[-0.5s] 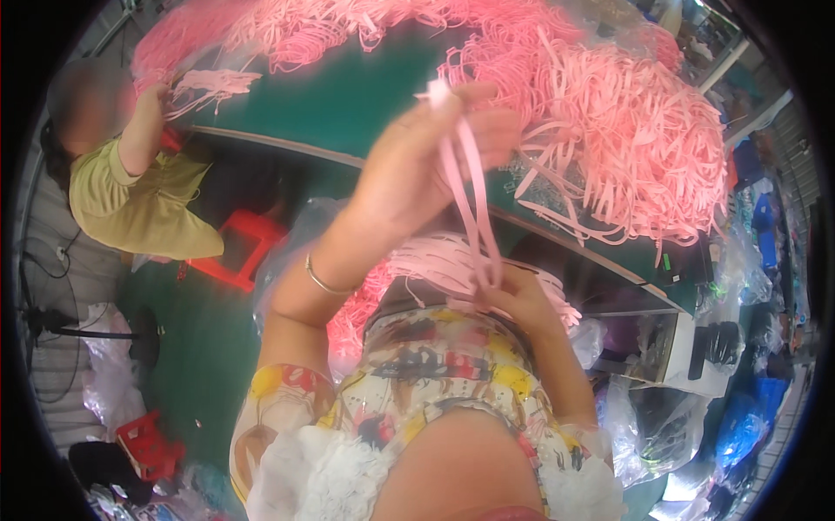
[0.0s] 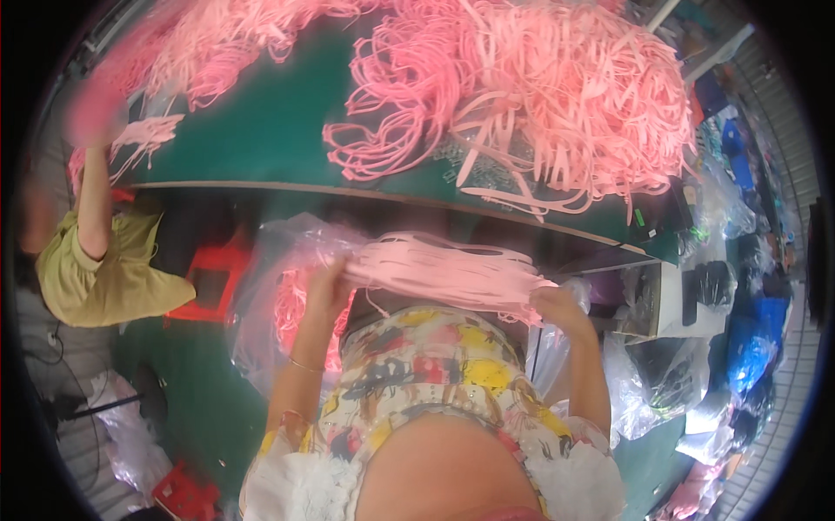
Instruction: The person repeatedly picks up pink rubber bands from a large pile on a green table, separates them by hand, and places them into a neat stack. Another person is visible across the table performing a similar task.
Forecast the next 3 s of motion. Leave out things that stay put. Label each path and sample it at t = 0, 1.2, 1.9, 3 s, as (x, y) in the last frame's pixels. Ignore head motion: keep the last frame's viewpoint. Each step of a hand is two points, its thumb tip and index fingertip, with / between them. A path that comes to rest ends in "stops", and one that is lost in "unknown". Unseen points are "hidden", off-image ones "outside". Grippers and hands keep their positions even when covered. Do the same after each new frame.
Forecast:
light pink rubber band: hidden (630, 10) (710, 89) (452, 285)
left hand: (339, 260)/(349, 254) (510, 69)/(515, 60) (577, 46)/(579, 40) (373, 278)/(371, 270)
right hand: (532, 303)/(531, 305) (643, 11)/(639, 17) (760, 123)/(748, 116) (519, 306)/(522, 298)

